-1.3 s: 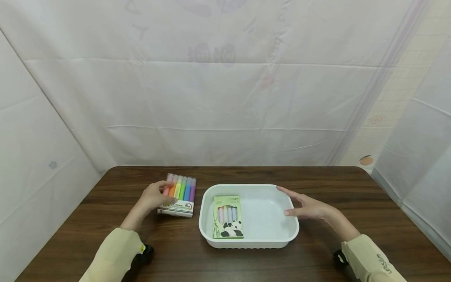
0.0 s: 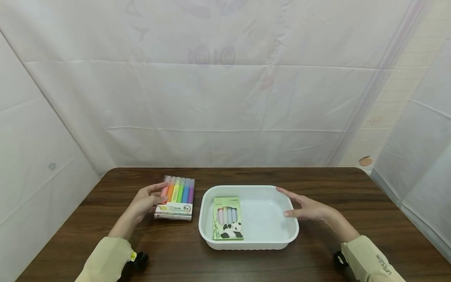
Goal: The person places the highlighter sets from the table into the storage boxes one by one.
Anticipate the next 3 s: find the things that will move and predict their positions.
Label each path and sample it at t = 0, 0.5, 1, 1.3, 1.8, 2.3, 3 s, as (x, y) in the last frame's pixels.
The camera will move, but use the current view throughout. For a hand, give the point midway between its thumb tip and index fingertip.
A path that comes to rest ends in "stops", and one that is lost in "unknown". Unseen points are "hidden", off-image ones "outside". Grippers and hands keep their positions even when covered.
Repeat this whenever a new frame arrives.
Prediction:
clear pack of rainbow highlighters: (175, 197) (173, 197) (172, 194) (172, 193) (176, 191) (177, 191) (183, 192)

